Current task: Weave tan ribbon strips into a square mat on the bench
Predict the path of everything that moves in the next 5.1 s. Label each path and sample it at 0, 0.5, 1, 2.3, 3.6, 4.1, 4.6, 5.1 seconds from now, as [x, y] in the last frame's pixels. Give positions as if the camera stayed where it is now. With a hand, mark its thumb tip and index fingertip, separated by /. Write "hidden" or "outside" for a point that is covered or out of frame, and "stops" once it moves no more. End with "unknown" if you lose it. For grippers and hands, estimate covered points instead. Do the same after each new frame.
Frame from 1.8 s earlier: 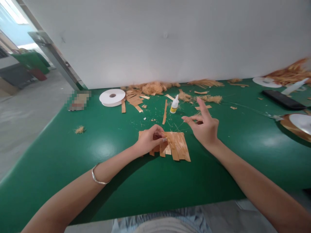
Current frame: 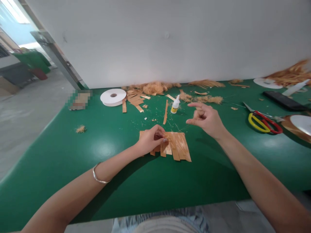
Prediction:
thin tan ribbon thread: [189, 120] [184, 128] [182, 127] [174, 126] [175, 132] [173, 126] [178, 128] [173, 126]
left hand: [166, 139]/[163, 134] [166, 139]/[163, 134] [166, 140]/[164, 135] [161, 164]/[171, 143] [160, 167]/[170, 145] stops
right hand: [186, 120]/[187, 106] [183, 126]/[180, 118] [187, 114]/[177, 110] [173, 117]/[169, 125] [174, 133]/[170, 124] [178, 116]/[171, 112] [180, 126]/[174, 121] [180, 113]/[172, 110]

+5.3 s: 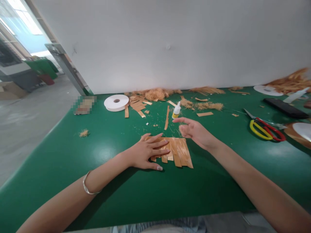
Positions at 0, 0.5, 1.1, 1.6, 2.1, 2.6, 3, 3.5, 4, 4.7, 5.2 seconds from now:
thin tan ribbon thread: [178, 131] [174, 132] [176, 134] [180, 126] [177, 125] [183, 123] [185, 123] [183, 126] [183, 128] [183, 128] [186, 127]
right hand: [178, 127]/[171, 122] [175, 130]/[172, 126] [174, 133]/[170, 127] [181, 123]/[178, 122] [188, 116]/[178, 111] [190, 119]/[181, 110] [188, 118]/[185, 109] [184, 121]/[182, 120] [180, 127]/[177, 127] [185, 126]/[185, 129] [189, 124]/[190, 124]

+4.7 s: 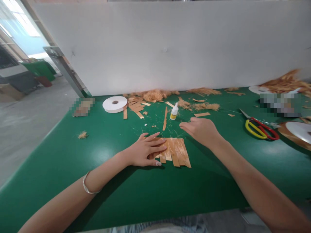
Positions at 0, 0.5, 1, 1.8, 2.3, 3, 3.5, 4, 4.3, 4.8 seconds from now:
thin tan ribbon thread: [181, 128] [184, 127] [186, 123] [189, 122] [186, 123] [188, 129] [188, 128] [189, 128] [185, 133] [186, 123]
right hand: [182, 127]/[183, 130] [187, 124]/[188, 125] [188, 119]/[187, 120] [192, 119]/[193, 119] [196, 109]/[187, 113] [189, 125]/[187, 118] [196, 111]/[189, 112] [190, 125]/[190, 115] [185, 130]/[181, 122] [200, 107]/[192, 110]

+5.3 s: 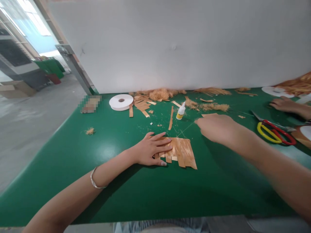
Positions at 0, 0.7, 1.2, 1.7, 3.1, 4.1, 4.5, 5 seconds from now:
thin tan ribbon thread: [190, 124] [185, 127] [196, 124] [200, 126] [196, 132] [198, 124] [197, 126] [194, 124]

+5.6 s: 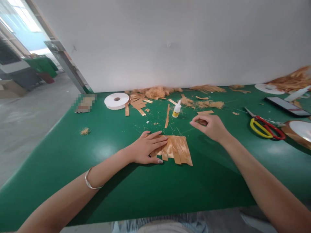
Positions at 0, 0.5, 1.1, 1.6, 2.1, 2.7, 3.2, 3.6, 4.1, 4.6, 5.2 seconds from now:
thin tan ribbon thread: [190, 125] [187, 133] [187, 129] [187, 132] [188, 130] [190, 121] [190, 121] [191, 119] [190, 126] [189, 124] [190, 121]
right hand: [191, 123]/[194, 125] [186, 132]/[192, 131] [189, 129]/[187, 129] [186, 131]/[189, 131] [186, 128]/[192, 130] [201, 110]/[203, 116] [191, 118]/[192, 122] [192, 115]/[191, 114] [198, 114]/[186, 119] [188, 122]/[187, 111] [190, 118]/[192, 119]

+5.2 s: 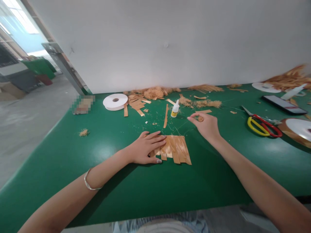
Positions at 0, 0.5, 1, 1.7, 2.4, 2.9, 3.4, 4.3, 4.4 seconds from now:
thin tan ribbon thread: [188, 121] [191, 124] [188, 123] [194, 122] [192, 123] [192, 124] [194, 124] [191, 123] [189, 124]
right hand: [188, 117]/[191, 119] [204, 105]/[196, 122] [186, 121]/[189, 107] [212, 102]/[195, 117] [191, 121]/[210, 117] [203, 106]/[194, 119] [196, 114]/[205, 120] [191, 115]/[195, 124] [190, 116]/[191, 124]

